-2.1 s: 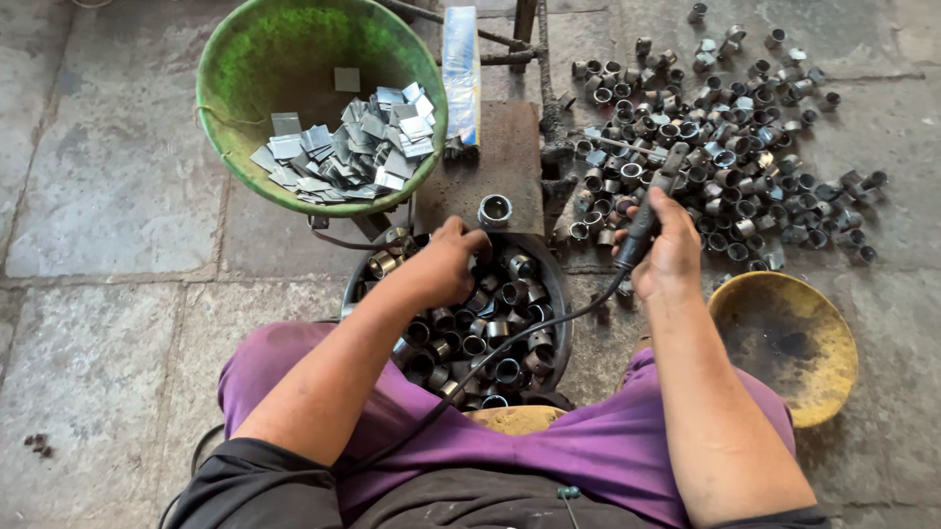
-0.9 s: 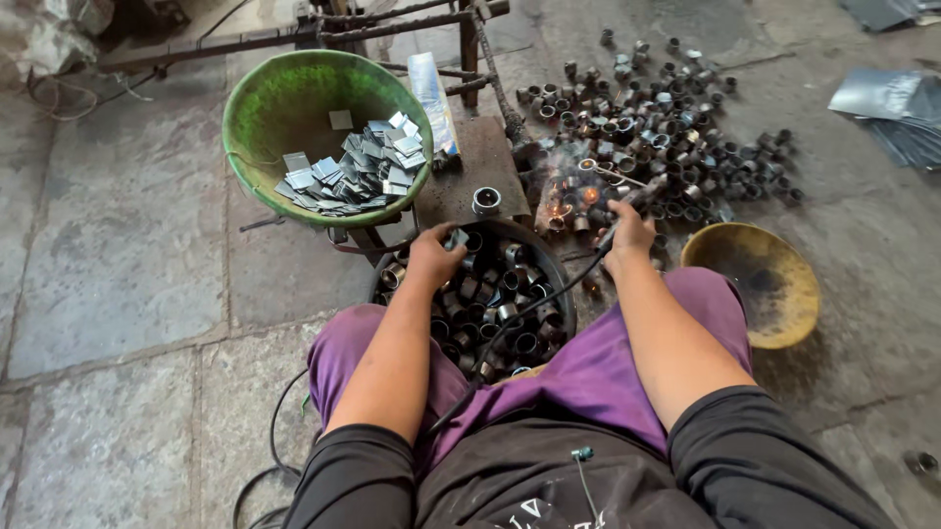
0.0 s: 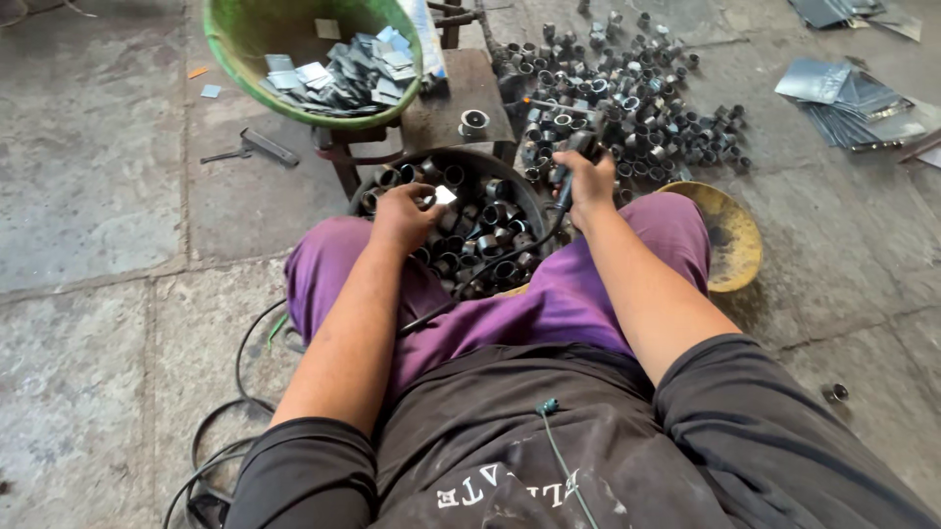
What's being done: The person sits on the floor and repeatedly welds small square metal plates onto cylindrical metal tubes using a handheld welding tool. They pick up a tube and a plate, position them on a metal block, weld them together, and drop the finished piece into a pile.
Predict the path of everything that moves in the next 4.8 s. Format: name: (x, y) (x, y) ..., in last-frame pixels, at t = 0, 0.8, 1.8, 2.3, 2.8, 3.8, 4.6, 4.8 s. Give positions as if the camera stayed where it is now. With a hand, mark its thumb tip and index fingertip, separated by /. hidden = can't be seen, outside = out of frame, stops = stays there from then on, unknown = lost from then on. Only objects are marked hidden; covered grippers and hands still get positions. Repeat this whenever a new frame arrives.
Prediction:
black welding electrode holder: (579, 154) (523, 156) (517, 160) (507, 161) (506, 161) (504, 161) (487, 159) (482, 161)
small square metal plate: (444, 195) (443, 154) (447, 156) (446, 152) (447, 153) hidden (449, 146) (449, 146)
left hand: (445, 208)/(433, 191) (448, 169)/(434, 147) (447, 177)/(429, 142) (448, 174)/(435, 145) (450, 172)/(441, 163) (444, 173)/(440, 157) (418, 146)/(403, 120) (420, 147)/(408, 123)
right hand: (560, 153)/(574, 149) (503, 173)/(526, 157) (497, 178)/(519, 151) (490, 180)/(509, 144) (488, 180)/(505, 147) (487, 179)/(502, 145) (473, 181)/(495, 144) (468, 181)/(490, 146)

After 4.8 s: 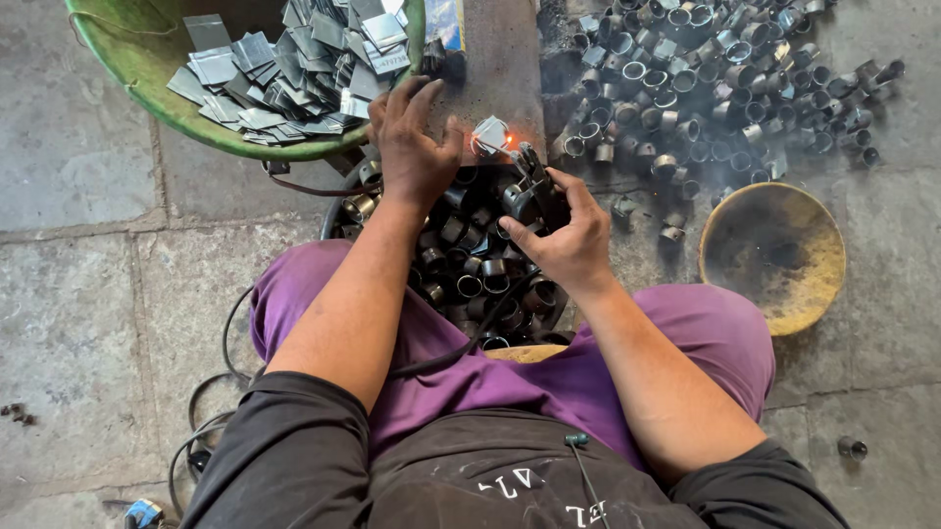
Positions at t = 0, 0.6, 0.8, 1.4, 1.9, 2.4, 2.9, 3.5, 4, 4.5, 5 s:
black welding electrode holder: (529, 194) (532, 193) (576, 175) (631, 155) (701, 162) (758, 177) (750, 171) (718, 168) (709, 172) (705, 183) (663, 172)
shiny short metal tube: hidden hidden hidden hidden hidden hidden hidden (457, 228) (460, 249) hidden hidden
left hand: (451, 128)/(438, 88) (435, 114)/(422, 75) (428, 115)/(420, 67) (480, 170)/(497, 105) (512, 265)/(536, 233) (482, 287)/(483, 277) (469, 286)/(473, 280) (465, 243)/(456, 209) (470, 275)/(461, 227) (410, 282)/(381, 281) (452, 228)/(452, 239)
right hand: (502, 221)/(547, 172) (499, 217)/(534, 173) (537, 186)/(589, 147) (605, 156)/(637, 140) (700, 146)/(730, 134) (788, 146)/(803, 136) (781, 139)/(780, 139) (735, 141)/(748, 133) (722, 149)/(730, 151) (724, 149)/(722, 158) (673, 144)/(681, 144)

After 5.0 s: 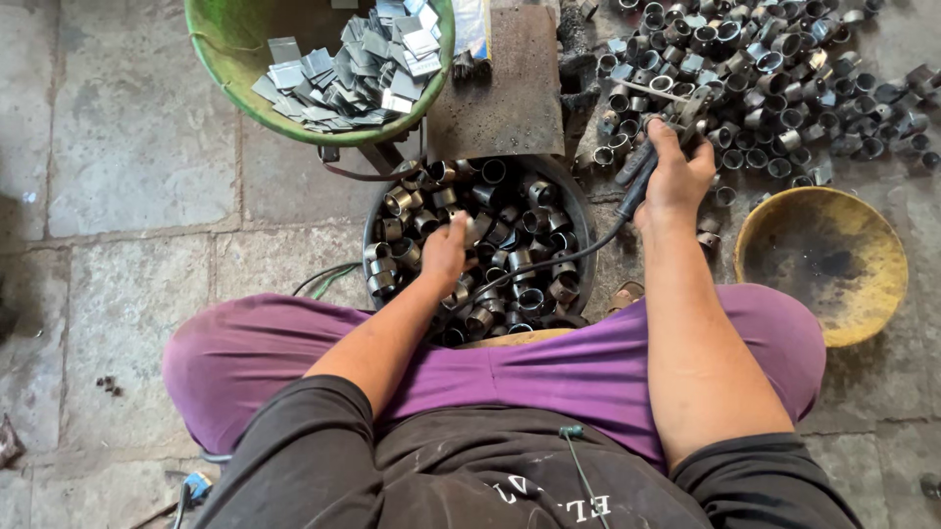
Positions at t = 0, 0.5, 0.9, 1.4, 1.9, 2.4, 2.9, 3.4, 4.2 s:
black welding electrode holder: (654, 148) (667, 151) (665, 150) (674, 145) (690, 132) (658, 162) (638, 170) (643, 168) (624, 174)
black basin of metal tubes: (479, 253) (479, 253) (480, 242) (504, 236) (498, 232) stops
short metal tube: hidden hidden hidden hidden hidden hidden hidden (491, 193) (512, 129)
left hand: (465, 217)/(468, 232) (401, 221)/(368, 234) (375, 220)/(391, 239) (395, 212)/(391, 237) (409, 218)/(381, 247) (466, 241)/(472, 201) (459, 222)/(470, 212) (477, 200)/(476, 174) (509, 164)/(516, 135)
right hand: (660, 119)/(671, 121) (672, 126)/(685, 123) (671, 123)/(681, 124) (681, 115)/(686, 116) (695, 102)/(703, 106) (652, 140)/(670, 133) (621, 163)/(647, 151) (627, 162)/(649, 151) (606, 161)/(632, 148)

